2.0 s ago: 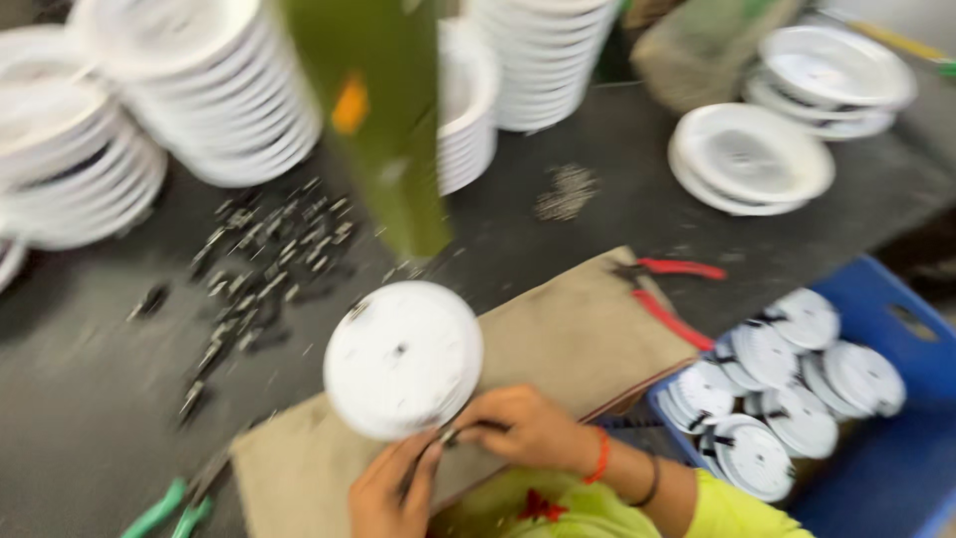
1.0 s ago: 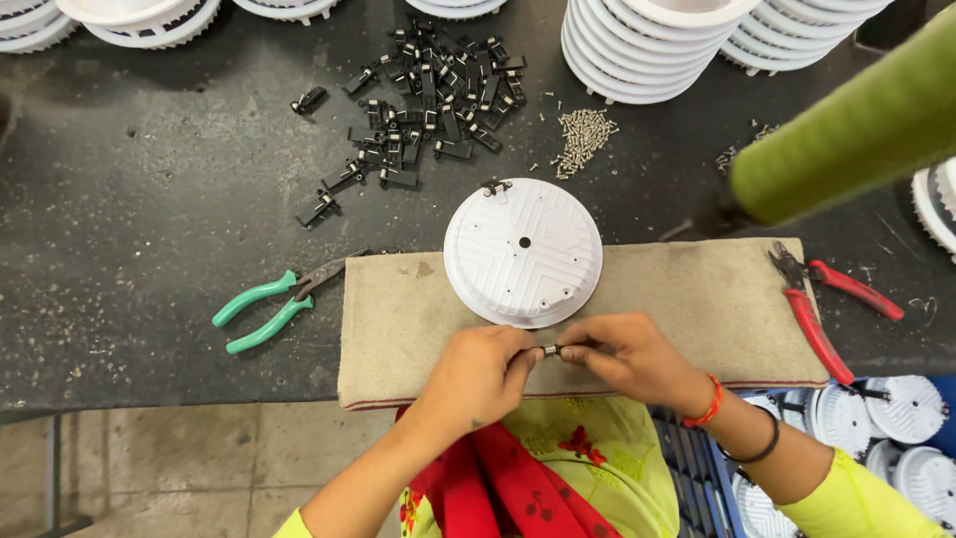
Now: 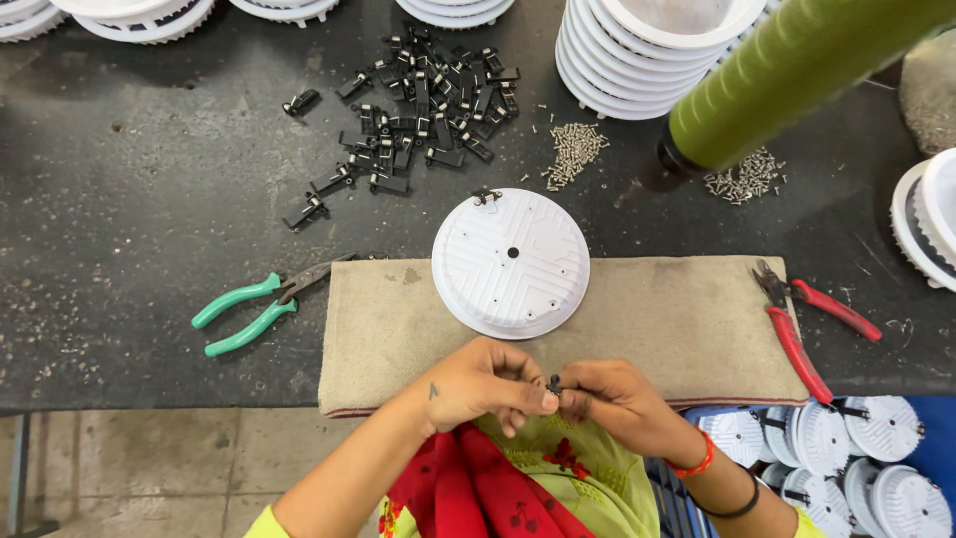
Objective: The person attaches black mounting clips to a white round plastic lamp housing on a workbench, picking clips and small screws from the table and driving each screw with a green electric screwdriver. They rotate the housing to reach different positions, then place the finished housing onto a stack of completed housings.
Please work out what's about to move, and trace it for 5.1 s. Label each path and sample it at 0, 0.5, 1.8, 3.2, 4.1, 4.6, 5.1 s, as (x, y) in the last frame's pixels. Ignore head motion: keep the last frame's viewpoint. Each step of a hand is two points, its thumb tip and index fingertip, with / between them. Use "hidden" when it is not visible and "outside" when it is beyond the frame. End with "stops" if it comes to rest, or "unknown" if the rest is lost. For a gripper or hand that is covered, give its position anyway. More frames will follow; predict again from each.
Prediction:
green electric screwdriver: (777, 72) (777, 72) (777, 72) (777, 72) (777, 72) (777, 72) (834, 132)
black mounting clip: (554, 387) (559, 324) (540, 316) (556, 327) (561, 319) (564, 325) (563, 316)
left hand: (548, 400)/(539, 405) (550, 320)/(525, 307) (528, 308)/(540, 289) (557, 328)/(538, 327) (558, 330)/(545, 327) (544, 326)/(546, 324) (557, 326)/(545, 329)
right hand: (565, 396)/(563, 406) (541, 340)/(565, 337) (536, 345)/(530, 313) (704, 187)/(705, 179) (650, 274)/(637, 257) (575, 320)/(573, 307) (825, 280)/(856, 252)

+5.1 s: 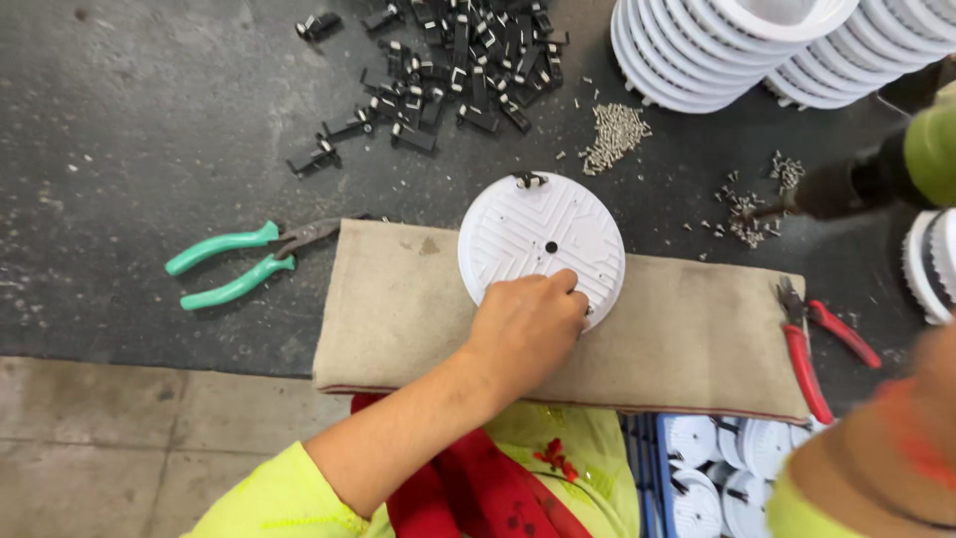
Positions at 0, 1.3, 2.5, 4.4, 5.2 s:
white round lamp housing: (542, 250) (542, 250) (542, 250) (556, 296) outside
green electric screwdriver: (929, 157) (810, 337) (934, 284) hidden hidden
black mounting clip: (587, 311) hidden (554, 286) (647, 227) (647, 227)
left hand: (580, 321)/(566, 322) (571, 318)/(568, 322) (547, 286)/(541, 280) (494, 325)/(496, 285) outside
right hand: (910, 314)/(952, 289) (759, 329)/(792, 297) (846, 305)/(843, 263) (612, 212)/(640, 210) (139, 242)/(134, 198)

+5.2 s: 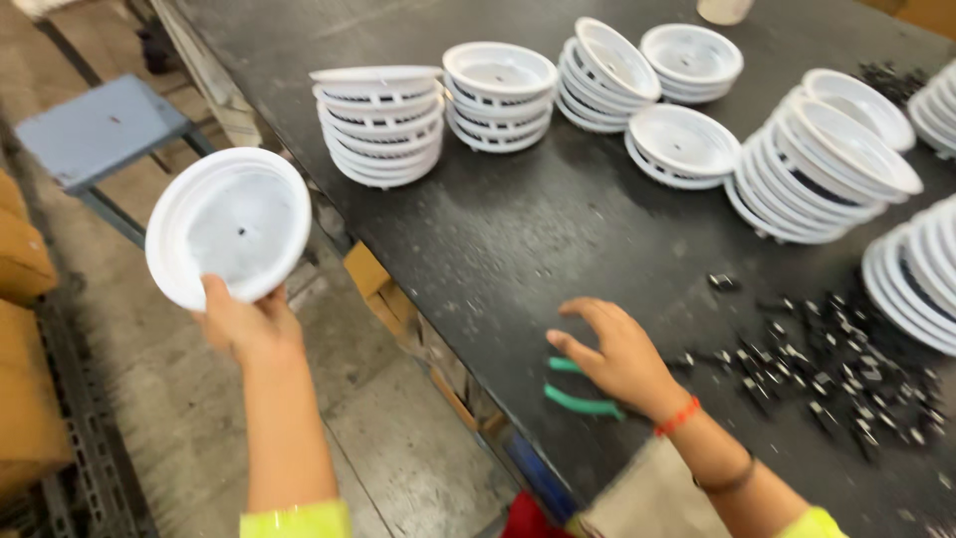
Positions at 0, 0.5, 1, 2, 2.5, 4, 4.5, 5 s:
white round lamp housing: (229, 227) (295, 69) (365, 38) hidden hidden hidden hidden hidden
left hand: (192, 259)/(170, 250) (257, 21)/(270, 31) (240, 48)/(248, 34) outside outside outside (715, 456)/(752, 439) (597, 396)/(589, 369)
right hand: (554, 341)/(563, 314) (483, 302)/(489, 260) (482, 297)/(488, 256) outside outside outside outside outside

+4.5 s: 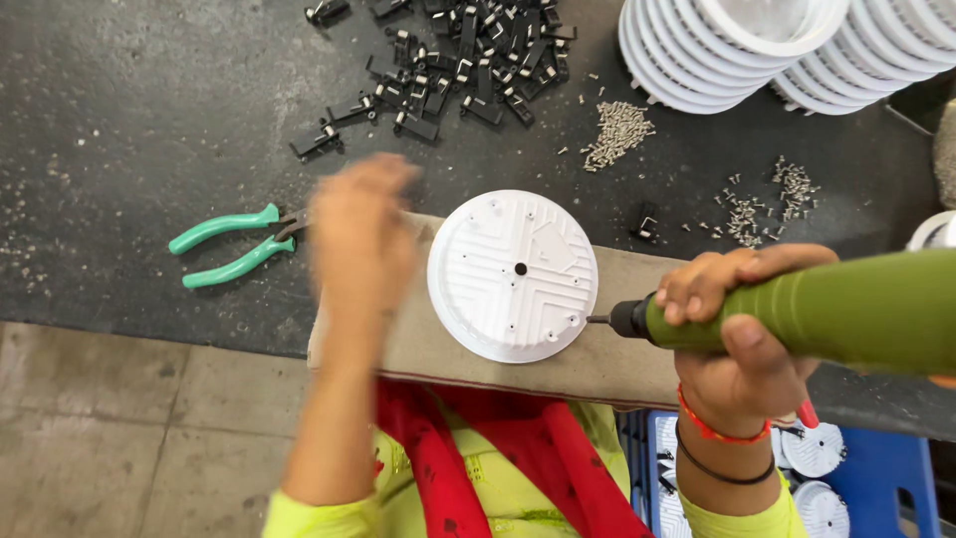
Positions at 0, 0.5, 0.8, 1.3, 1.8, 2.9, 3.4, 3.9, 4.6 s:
white round lamp housing: (512, 275) (512, 275) (512, 275) (512, 275) (515, 273) (516, 234) stops
green electric screwdriver: (844, 311) (788, 323) (787, 311) (798, 324) (823, 287) (930, 129) stops
green-handled pliers: (264, 235) (250, 232) (348, 317) (372, 258) (341, 245) stops
black mounting clip: hidden hidden hidden hidden hidden hidden (544, 382) (550, 393) (550, 301)
left hand: (392, 215)/(406, 176) (256, 240)/(216, 220) (257, 307)/(262, 288) (388, 288)/(374, 243) (556, 362)/(499, 255) (520, 261)/(517, 261) (525, 377)/(533, 380) (542, 397)/(544, 397) (547, 292)/(523, 274)
right hand: (748, 324)/(750, 285) (681, 310)/(705, 284) (686, 305)/(707, 279) (688, 313)/(708, 289) (753, 300)/(764, 269) (588, 330)/(583, 303) (555, 389)/(547, 395) (559, 400)/(556, 408) (535, 316)/(565, 330)

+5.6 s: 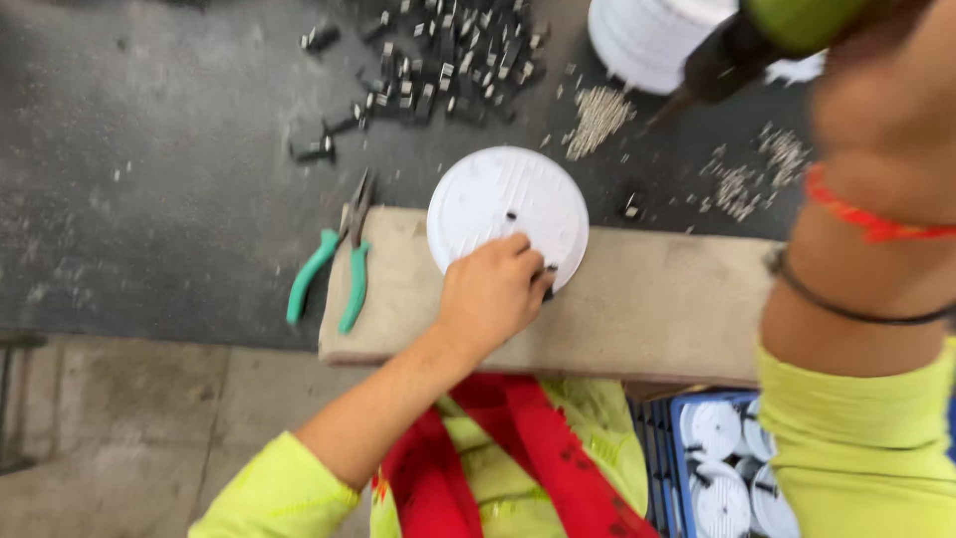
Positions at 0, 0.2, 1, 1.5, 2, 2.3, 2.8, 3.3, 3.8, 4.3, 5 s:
green electric screwdriver: (792, 18) outside (794, 184) (727, 192) (672, 185) (646, 188) (712, 152) (670, 87) stops
left hand: (547, 280)/(530, 280) (548, 277)/(531, 277) (551, 281)/(534, 279) (552, 279)/(538, 277) (551, 279)/(542, 277) (546, 278)/(541, 279) (550, 288)/(538, 272) (560, 291)/(515, 218) stops
right hand: (878, 9)/(841, 25) outside (739, 180)/(770, 148) (684, 197)/(712, 160) (645, 197)/(679, 168) (647, 210)/(675, 180) (789, 224)/(731, 173) (594, 127)/(585, 126) (539, 146)/(539, 135) (549, 151)/(542, 145) (546, 149)/(549, 140)

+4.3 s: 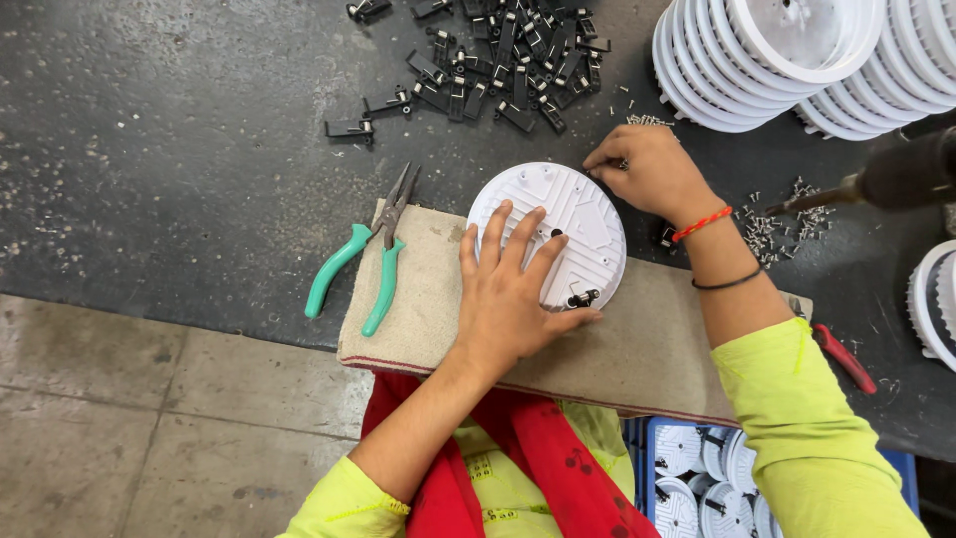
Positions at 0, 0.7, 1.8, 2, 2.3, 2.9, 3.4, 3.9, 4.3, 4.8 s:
green electric screwdriver: (919, 169) (919, 169) (843, 209) (832, 192) (787, 286) (757, 317) (719, 327) (786, 302) (755, 308) (712, 284)
right hand: (592, 170)/(586, 162) (589, 166)/(593, 158) (751, 305)/(787, 286) (849, 211)/(896, 181) (743, 244)/(778, 230) (718, 280)/(749, 262) (674, 296)/(721, 275) (760, 291)/(786, 277) (706, 281)/(742, 264) (667, 274)/(701, 259)

